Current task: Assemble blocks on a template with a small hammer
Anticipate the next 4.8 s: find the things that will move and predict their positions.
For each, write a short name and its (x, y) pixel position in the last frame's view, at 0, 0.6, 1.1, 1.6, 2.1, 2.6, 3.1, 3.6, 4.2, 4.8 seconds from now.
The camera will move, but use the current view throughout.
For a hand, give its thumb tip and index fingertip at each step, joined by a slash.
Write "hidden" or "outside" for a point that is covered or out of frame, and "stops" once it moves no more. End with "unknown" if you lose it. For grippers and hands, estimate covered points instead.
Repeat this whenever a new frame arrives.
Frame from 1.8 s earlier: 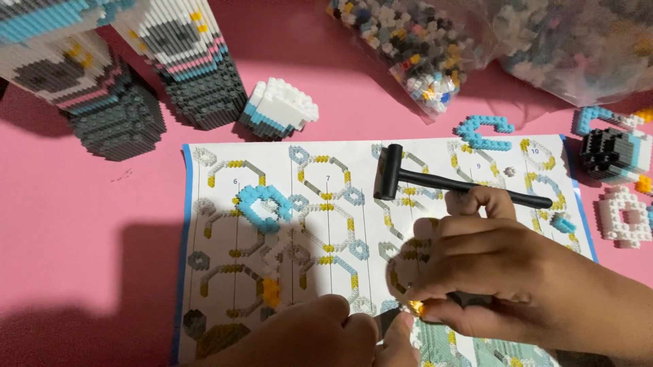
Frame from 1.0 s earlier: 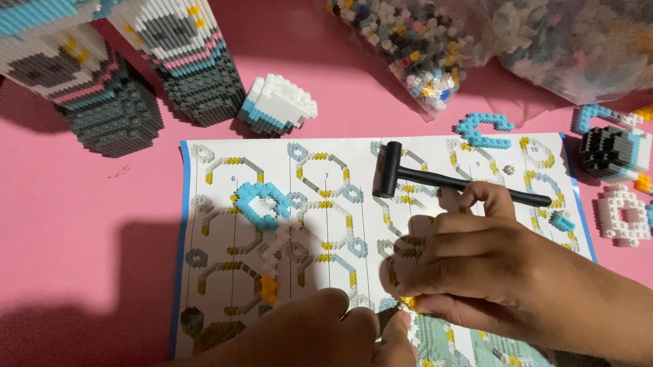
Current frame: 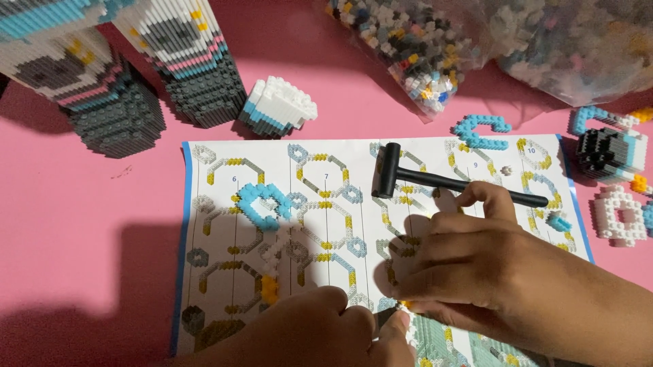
small black hammer: (447, 183) (447, 183) (447, 183) (447, 183) (447, 183) (447, 183) (455, 183) (468, 253) (456, 253) (469, 261)
white and orange block chain with blue ring: (268, 290) (268, 289) (268, 289) (266, 287) (263, 283) (272, 288) (272, 286) (273, 281) (274, 280) (285, 250)
small orange block: (408, 303) (407, 301) (406, 301) (402, 305) (403, 300) (404, 296) (403, 294) (402, 290) stops
left hand: (384, 349)/(398, 322) (388, 347)/(398, 322) (386, 349)/(396, 322) (372, 339)/(391, 327) (365, 334)/(377, 329) (388, 359)/(400, 323) (387, 363)/(378, 359) outside/(406, 341) (375, 365)/(407, 339) (365, 354)/(346, 354)
right hand: (410, 314)/(384, 295) (413, 307)/(401, 304) (409, 306)/(390, 294) (409, 310)/(394, 294) (408, 288)/(409, 292) (474, 212)/(475, 181) (485, 200)/(470, 171) (485, 222)/(492, 226) (472, 213)/(481, 222) (482, 223)/(488, 230)

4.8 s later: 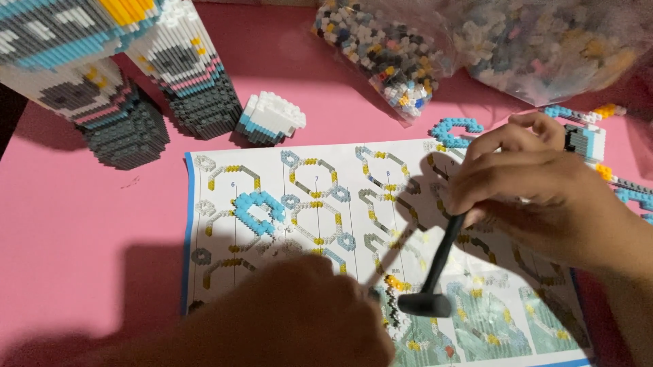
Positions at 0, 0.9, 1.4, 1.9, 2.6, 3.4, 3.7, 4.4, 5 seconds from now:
small black hammer: (444, 250) (398, 265) (365, 166) (349, 181) (386, 153) (395, 253) (426, 243) (437, 238) (451, 214)
white and orange block chain with blue ring: (279, 250) (248, 272) (287, 263) stops
small orange block: (393, 280) (368, 269) (412, 248) (415, 251) (411, 249) (408, 244) (407, 242) (401, 240) (402, 239)
left hand: (356, 347)/(339, 347) outside/(289, 333) outside/(354, 309) outside/(356, 314) (331, 363)/(294, 278) (310, 324)/(289, 242) (308, 324)/(286, 240) (302, 322)/(283, 242) (303, 320)/(284, 243)
right hand: (456, 215)/(462, 221) (408, 236)/(415, 245) (396, 175)/(396, 160) (374, 188)/(356, 177) (412, 165)/(400, 147) (418, 230)/(413, 236) (431, 214)/(438, 225) (439, 203)/(442, 205) (455, 177)/(471, 185)

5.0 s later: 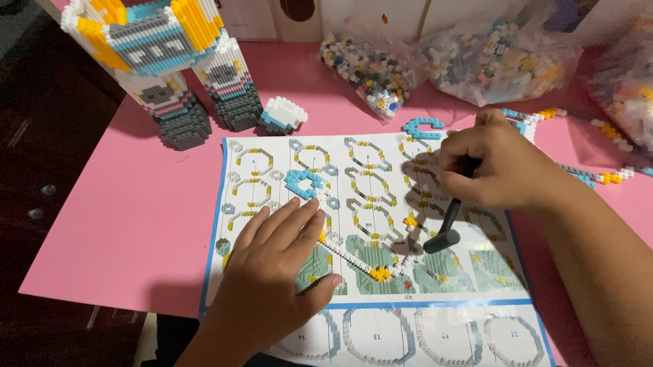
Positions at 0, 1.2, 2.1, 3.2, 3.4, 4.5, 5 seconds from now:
small black hammer: (453, 209) (437, 204) (437, 192) stops
white and orange block chain with blue ring: (321, 236) (301, 273) (308, 278) (313, 288) (314, 296) hidden hidden
small orange block: (410, 221) (406, 261) (412, 251) (410, 259) (416, 270) hidden hidden
small orange block: hidden hidden hidden (548, 81) (417, 220) (413, 245) (395, 260)
left hand: (332, 281)/(321, 218) (451, 306)/(426, 288) (419, 295)/(430, 277) (433, 311)/(434, 289) (433, 304)/(428, 297) unknown
right hand: (453, 176)/(466, 182) (484, 171)/(496, 159) (562, 66)/(565, 70) (575, 81)/(562, 72) (429, 231)/(427, 229) (423, 255)/(402, 240) (409, 262)/(387, 259)

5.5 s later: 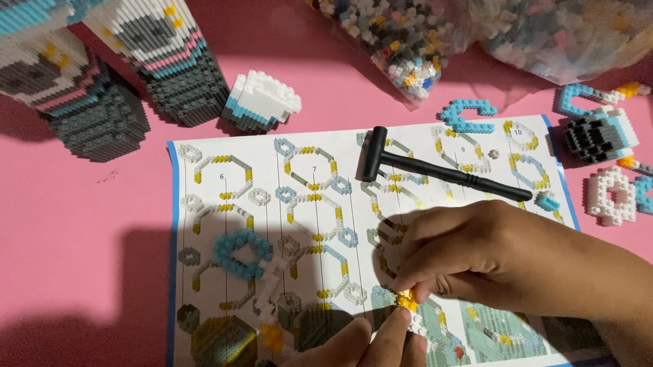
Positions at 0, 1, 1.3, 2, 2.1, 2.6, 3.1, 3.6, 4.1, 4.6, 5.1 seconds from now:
small black hammer: (439, 172) (439, 172) (439, 172) (438, 170) (440, 171) (472, 234) (462, 224) (455, 227) (465, 226) (446, 223) (452, 224)
white and orange block chain with blue ring: hidden (272, 338) (271, 338) (270, 330) (269, 328) (274, 324) (274, 326) (276, 324) (274, 324) (274, 326) (282, 326)
small orange block: hidden (407, 303) (407, 303) (400, 286) (397, 283) (402, 280) (401, 280) (401, 281) (399, 280) (403, 285) (409, 285)
small orange block: (405, 294) (404, 296) (402, 298) (392, 278) (389, 274) (393, 271) (394, 272) (395, 272) (393, 271) hidden hidden
right hand: (419, 295)/(397, 299) (417, 305)/(395, 293) (411, 308)/(369, 279) (469, 184)/(459, 158) (469, 189)/(456, 159) (487, 199)/(500, 198) (482, 203)/(484, 193) (483, 200)/(480, 190) (479, 199)/(484, 189) (467, 200)/(471, 188) (473, 193)/(480, 186)

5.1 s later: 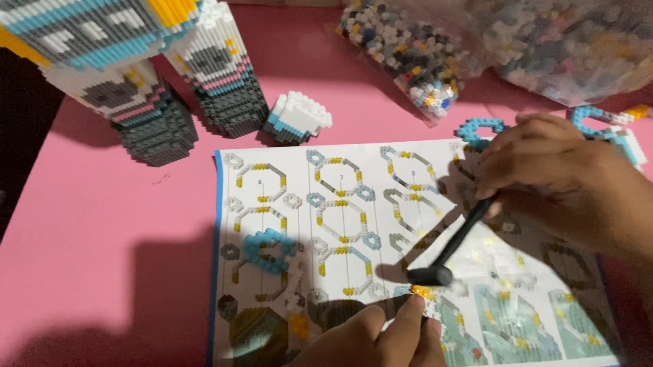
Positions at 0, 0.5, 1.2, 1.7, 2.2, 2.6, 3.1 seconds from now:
small black hammer: (461, 232) (465, 238) (470, 242) (441, 193) (444, 191) (443, 193) (460, 176)
white and orange block chain with blue ring: (298, 325) (299, 330) (295, 329) (296, 328) (302, 335) (315, 344) (314, 345)
small orange block: (419, 291) (423, 296) (409, 290) (414, 289) (420, 294) (439, 303) (437, 301)
small orange block: hidden hidden (405, 283) (407, 282) (413, 287) (432, 296) (431, 295)
left hand: (433, 347)/(433, 328) outside/(439, 331) (416, 357)/(429, 331) (417, 366)/(433, 336) (431, 363)/(438, 329) (459, 363)/(459, 336) outside/(459, 346)
right hand: (481, 203)/(488, 197) (480, 218)/(483, 209) (486, 221)/(488, 211) (475, 194)/(465, 170) (451, 321)/(427, 293) (475, 207)/(463, 174) (501, 178)/(488, 159)

